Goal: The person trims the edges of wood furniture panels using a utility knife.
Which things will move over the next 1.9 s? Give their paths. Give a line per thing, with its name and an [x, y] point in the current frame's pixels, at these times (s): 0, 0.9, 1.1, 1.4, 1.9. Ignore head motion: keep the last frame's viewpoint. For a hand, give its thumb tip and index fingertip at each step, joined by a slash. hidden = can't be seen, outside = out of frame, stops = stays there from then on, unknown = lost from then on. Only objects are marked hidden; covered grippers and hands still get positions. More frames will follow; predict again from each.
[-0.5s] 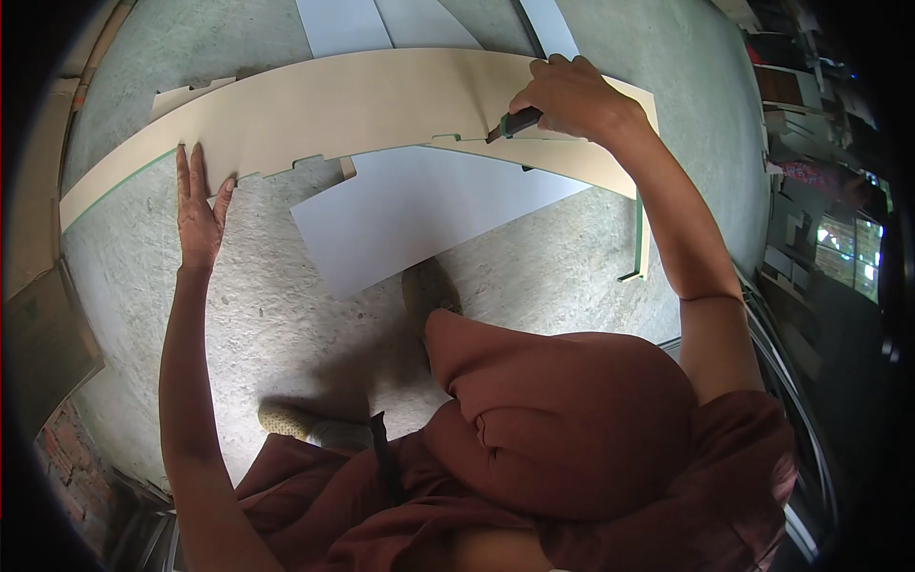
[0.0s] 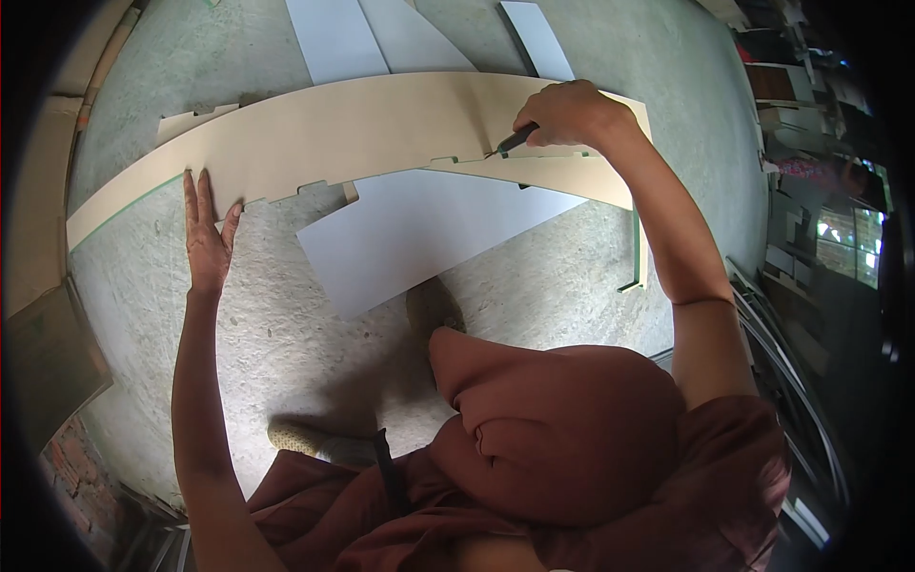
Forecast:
black utility knife: [515, 139] [528, 138] [541, 145] [538, 145] [561, 144]
right hand: [537, 142]/[531, 136] [547, 138]/[564, 145] [560, 149]/[564, 148] [562, 150]/[559, 144] [579, 152]/[571, 142]

